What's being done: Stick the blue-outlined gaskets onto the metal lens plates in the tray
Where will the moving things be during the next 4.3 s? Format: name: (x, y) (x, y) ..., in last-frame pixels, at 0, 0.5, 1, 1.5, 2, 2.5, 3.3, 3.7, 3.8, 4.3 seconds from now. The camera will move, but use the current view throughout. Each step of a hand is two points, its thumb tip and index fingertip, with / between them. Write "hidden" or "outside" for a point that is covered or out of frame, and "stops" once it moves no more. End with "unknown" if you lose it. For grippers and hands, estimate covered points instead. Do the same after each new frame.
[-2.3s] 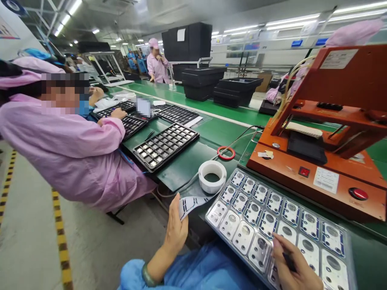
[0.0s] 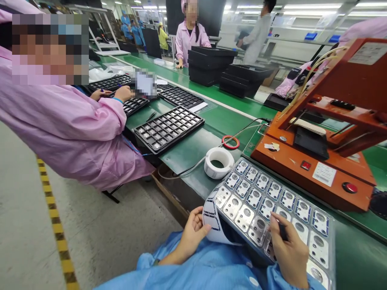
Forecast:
black tweezers: (282, 230) (270, 236) (275, 236) (280, 236) (286, 236) (318, 239) (324, 244) (313, 244) (311, 244) (323, 257)
white gasket backing strip: (213, 217) (219, 212) (222, 199) (220, 201) (193, 198) (187, 181) stops
blue-outlined gasket: hidden hidden hidden hidden (256, 212) (284, 213) (290, 221) (284, 220) (284, 221) (296, 228)
left hand: (209, 225)/(203, 208) (211, 225)/(198, 193) (212, 217)/(208, 194) (206, 203)/(211, 209) (191, 188)/(189, 184) (233, 191)/(234, 188) (276, 215)/(271, 219) (273, 213)/(269, 216) (274, 213)/(270, 217) (286, 221)/(284, 224)
right hand: (270, 221)/(271, 215) (259, 226)/(255, 216) (228, 213)/(221, 207) (230, 223)/(221, 221) (267, 224)/(262, 219) (301, 225)/(286, 216) (311, 229)/(296, 226) (300, 231)/(293, 225) (298, 231)/(292, 225) (309, 243)/(303, 236)

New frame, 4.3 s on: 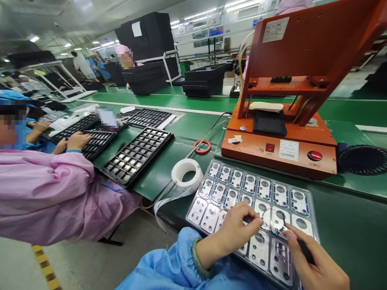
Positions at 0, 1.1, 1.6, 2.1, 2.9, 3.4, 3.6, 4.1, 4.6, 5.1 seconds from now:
black tweezers: (304, 249) (298, 236) (297, 238) (282, 228) (279, 227) stops
blue-outlined gasket: (272, 223) (269, 217) (270, 217) (263, 210) stops
left hand: (260, 220)/(258, 224) (259, 217)/(259, 223) (259, 217)/(260, 223) (254, 211)/(254, 214) stops
right hand: (286, 237)/(283, 228) (283, 224)/(278, 221) (280, 227)/(277, 229) (273, 221)/(272, 226) (271, 220)/(270, 224) (270, 220)/(269, 225) (271, 221)/(269, 225) (271, 221)/(269, 225) (271, 222)/(267, 223) (274, 225)/(268, 224)

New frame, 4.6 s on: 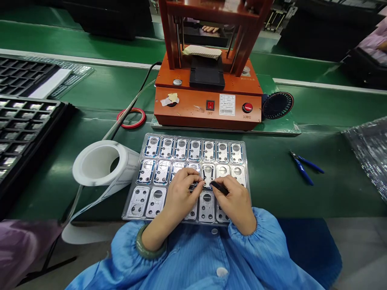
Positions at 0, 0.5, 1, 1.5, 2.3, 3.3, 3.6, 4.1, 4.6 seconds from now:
left hand: (201, 181)/(202, 181) (200, 181)/(202, 181) (200, 181)/(201, 181) (200, 181)/(201, 181) (200, 181)/(202, 182) (199, 181)/(201, 180) (200, 181)/(202, 181) (196, 182)/(201, 182) (195, 182)/(193, 167)

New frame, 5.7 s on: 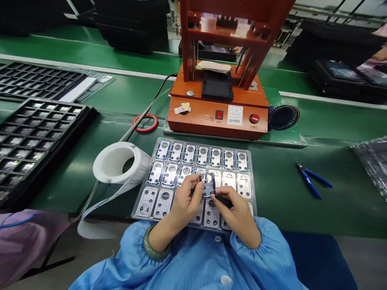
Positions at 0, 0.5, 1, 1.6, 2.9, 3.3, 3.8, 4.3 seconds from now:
black tweezers: (224, 201) (221, 202) (221, 204) (229, 207) (231, 198) (231, 198) (240, 197) (239, 197)
blue-outlined gasket: (207, 185) (206, 188) (205, 190) (205, 191) (213, 197) (213, 197) (218, 200) (218, 207)
metal lens plate: (207, 185) (206, 188) (204, 190) (205, 191) (213, 197) (213, 197) (218, 200) (218, 207)
left hand: (200, 185)/(201, 181) (197, 184)/(201, 183) (196, 183)/(201, 185) (195, 183)/(200, 186) (208, 195)/(206, 206) (207, 194)/(205, 206) (208, 194)/(208, 201) (209, 199)/(207, 206)
right hand: (215, 199)/(213, 195) (214, 200)/(213, 198) (214, 201)/(211, 199) (218, 201)/(219, 183) (219, 196)/(218, 206) (218, 194)/(220, 206) (221, 195)/(220, 196) (219, 199)/(219, 199)

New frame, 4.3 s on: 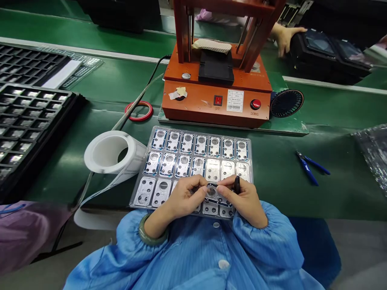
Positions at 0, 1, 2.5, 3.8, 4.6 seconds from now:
blue-outlined gasket: (215, 195) (215, 199) (216, 198) (212, 186) (216, 171)
metal lens plate: (215, 195) (215, 199) (216, 198) (212, 186) (216, 171)
left hand: (206, 187)/(205, 194) (207, 197)/(205, 205) (206, 198)/(204, 204) (205, 176)/(203, 178) (200, 171)/(200, 164)
right hand: (217, 187)/(217, 188) (215, 191)/(215, 193) (216, 191)/(216, 193) (225, 193)/(214, 181) (224, 183)/(217, 175)

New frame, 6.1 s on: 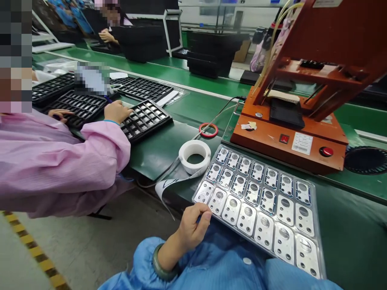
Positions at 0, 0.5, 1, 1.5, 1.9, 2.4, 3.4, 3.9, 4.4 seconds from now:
black tweezers: hidden hidden (243, 209) (232, 204) (218, 202) (179, 202) (198, 194) (225, 190) (242, 208)
white gasket backing strip: (164, 188) (164, 188) (164, 188) (164, 188) (166, 189) (169, 189) (179, 187) (179, 191) (172, 197)
blue-outlined gasket: hidden hidden hidden hidden hidden (170, 187) (189, 183) (198, 187) (219, 186)
left hand: (207, 213)/(210, 218) (199, 211)/(201, 216) (194, 207)/(199, 206) (199, 203)/(204, 200) (170, 196)/(153, 186) (164, 194)/(164, 195) (183, 194)/(185, 193) (177, 199)/(178, 200) (195, 214)/(199, 208)

